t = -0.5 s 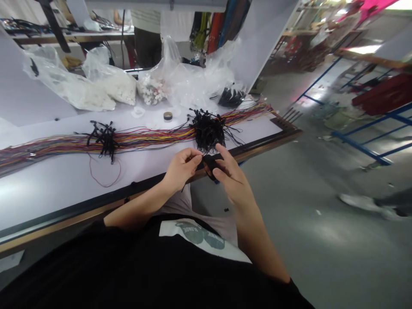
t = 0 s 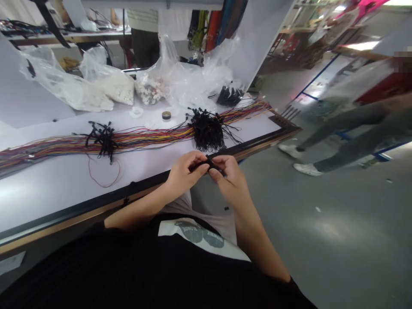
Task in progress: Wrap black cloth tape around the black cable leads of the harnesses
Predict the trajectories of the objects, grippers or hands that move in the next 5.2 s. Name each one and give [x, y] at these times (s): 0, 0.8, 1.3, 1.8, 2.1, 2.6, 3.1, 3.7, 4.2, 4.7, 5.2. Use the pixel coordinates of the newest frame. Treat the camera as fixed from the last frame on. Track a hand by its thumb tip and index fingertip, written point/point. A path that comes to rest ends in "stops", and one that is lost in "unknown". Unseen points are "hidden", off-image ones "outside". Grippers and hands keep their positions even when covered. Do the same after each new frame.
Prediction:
black cloth tape roll: [211, 163] [204, 152] [217, 173] [203, 147] [196, 154] [212, 166] [197, 157] [206, 170] [198, 154] [195, 159] [200, 171]
black cable lead with connector: [202, 163] [205, 169] [209, 164] [209, 162] [210, 167] [211, 166] [209, 168] [213, 168] [212, 168] [213, 167] [209, 167]
left hand: [206, 165]/[206, 163] [212, 171]/[201, 169] [209, 171]/[208, 166] [211, 161]/[202, 157] [206, 160]/[203, 163] [208, 166]/[206, 168] [205, 156]/[203, 160] [209, 180]/[204, 170] [209, 158]/[203, 156] [200, 158]/[207, 163] [202, 171]/[199, 166]
right hand: [210, 169]/[212, 161] [209, 164]/[204, 161] [213, 164]/[210, 161] [215, 158]/[212, 158] [218, 159]/[215, 162] [217, 163]/[214, 163] [211, 164]/[210, 168] [215, 164]/[216, 169] [209, 165]/[209, 170] unknown

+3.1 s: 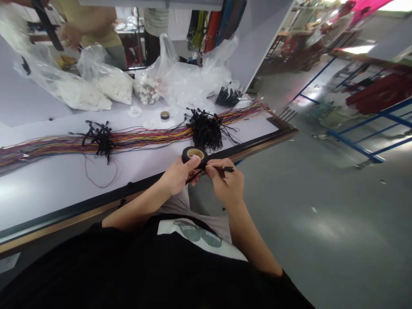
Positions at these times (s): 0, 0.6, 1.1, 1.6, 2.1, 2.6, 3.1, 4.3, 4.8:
black cloth tape roll: [194, 158] [204, 171] [196, 155] [193, 160] [198, 172] [189, 154] [202, 174] hidden [195, 163]
black cable lead with connector: [207, 169] [211, 169] [209, 169] [210, 168] [206, 168] [206, 165] [213, 166] [225, 165] [217, 166]
left hand: [203, 157]/[201, 161] [206, 182]/[202, 171] [206, 159]/[200, 157] [197, 159]/[204, 164] [200, 172]/[197, 167] [196, 161]/[189, 154] [200, 202]/[201, 180] unknown

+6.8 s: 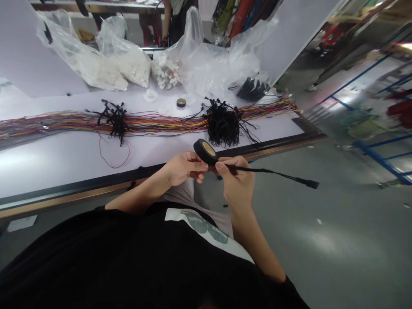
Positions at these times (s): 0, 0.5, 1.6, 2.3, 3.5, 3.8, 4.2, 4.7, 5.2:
black cloth tape roll: [206, 152] [202, 155] [214, 174] [213, 167] [214, 160] [219, 159] [222, 158] [278, 140] [260, 137]
black cable lead with connector: [252, 170] [246, 168] [239, 163] [206, 154] [216, 154] [229, 151] [220, 160] [125, 105] [121, 113]
left hand: [212, 166]/[205, 165] [208, 157]/[208, 163] [208, 168]/[206, 171] [206, 174]/[202, 173] [212, 184]/[204, 186] [212, 175]/[200, 178] [206, 164]/[197, 167] [118, 126]/[114, 122] [133, 122]/[121, 115]
right hand: [217, 162]/[220, 166] [213, 166]/[218, 172] [210, 167]/[213, 167] [208, 171]/[204, 159] [215, 162]/[211, 159] [217, 158]/[222, 164] [215, 154]/[217, 160] [267, 134]/[263, 132] [251, 133]/[248, 135]

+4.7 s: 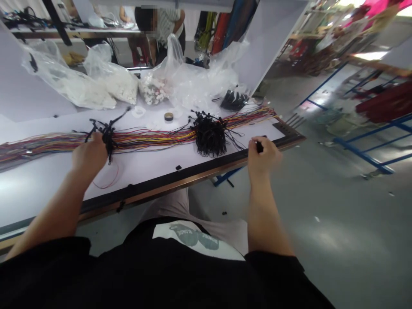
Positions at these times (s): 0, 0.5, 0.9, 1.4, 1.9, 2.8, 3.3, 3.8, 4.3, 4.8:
black cloth tape roll: [259, 147] [245, 144] [230, 146] [243, 159] [213, 166] [210, 183] [211, 185] [217, 179] [201, 172] [215, 181]
black cable lead with connector: [111, 124] [107, 132] hidden hidden hidden hidden hidden hidden hidden hidden
black cable lead with connector: hidden hidden [183, 128] [188, 120] [192, 172] [199, 166] [197, 179] [206, 181] [211, 189] [209, 182]
left hand: [105, 145]/[101, 141] [120, 140]/[108, 133] [179, 133]/[178, 131] [179, 121]/[181, 124] [192, 174]/[195, 175] [197, 168]/[196, 169] [202, 179]/[206, 180] [207, 182]/[205, 187] [213, 189]/[208, 185] [205, 183]/[207, 185]
right hand: [249, 142]/[245, 140] [236, 141]/[234, 143] [222, 141]/[223, 142] [235, 152]/[230, 150] [212, 162]/[211, 161] [210, 191]/[214, 162] [206, 192]/[222, 159] [211, 183]/[208, 169] [213, 194]/[210, 187] [214, 182]/[212, 180]

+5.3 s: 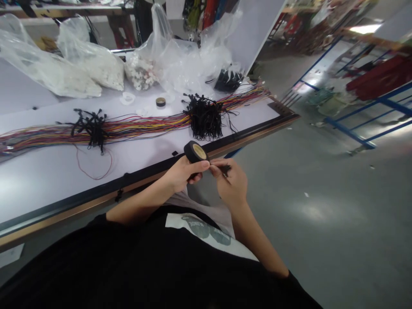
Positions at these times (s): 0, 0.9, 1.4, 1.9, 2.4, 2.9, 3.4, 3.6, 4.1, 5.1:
black cloth tape roll: [196, 154] [202, 154] [201, 185] [206, 159] [198, 179] [206, 157] [196, 163] [213, 174] [208, 152] [209, 159]
black cable lead with connector: [209, 166] [209, 167] [216, 171] [213, 167] [219, 166] [219, 164] [223, 163] [225, 169] [226, 166] [232, 168]
left hand: [212, 163]/[202, 169] [206, 168]/[194, 155] [207, 209]/[211, 174] [205, 168]/[209, 169] [208, 198]/[206, 169] [207, 168]/[205, 167] [206, 183]/[203, 164] [207, 176]/[206, 170] [207, 167]/[204, 157] [208, 170]/[208, 171]
right hand: [211, 165]/[210, 167] [213, 164]/[214, 165] [215, 165]/[218, 170] [211, 166]/[212, 167] [218, 160]/[219, 167] [213, 163]/[216, 162] [220, 159]/[222, 165] [218, 167]/[221, 172] [217, 164]/[217, 165] [214, 167]/[216, 168]

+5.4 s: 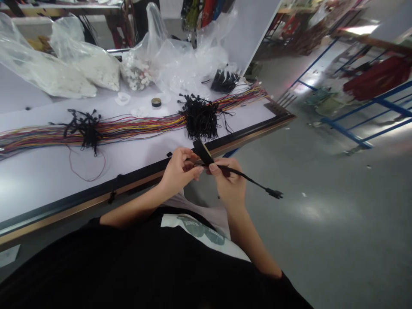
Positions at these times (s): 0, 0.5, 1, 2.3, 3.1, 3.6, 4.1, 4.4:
black cloth tape roll: [203, 153] [201, 182] [205, 158] [200, 173] [195, 151] [185, 140] [199, 135] [190, 141]
black cable lead with connector: [230, 170] [239, 170] [234, 167] [219, 168] [185, 137] [169, 131] [169, 145] [177, 142]
left hand: [202, 167]/[196, 157] [203, 209]/[206, 172] [200, 168]/[202, 172] [196, 170]/[191, 170] [186, 152]/[183, 156] [172, 148]/[171, 154] [175, 168]/[169, 174] [176, 156]/[169, 165]
right hand: [210, 164]/[211, 167] [217, 163]/[221, 171] [211, 163]/[210, 168] [192, 164]/[199, 171] [189, 153]/[182, 142] [178, 146]/[169, 134] [192, 136]/[184, 134] [173, 140]/[177, 148]

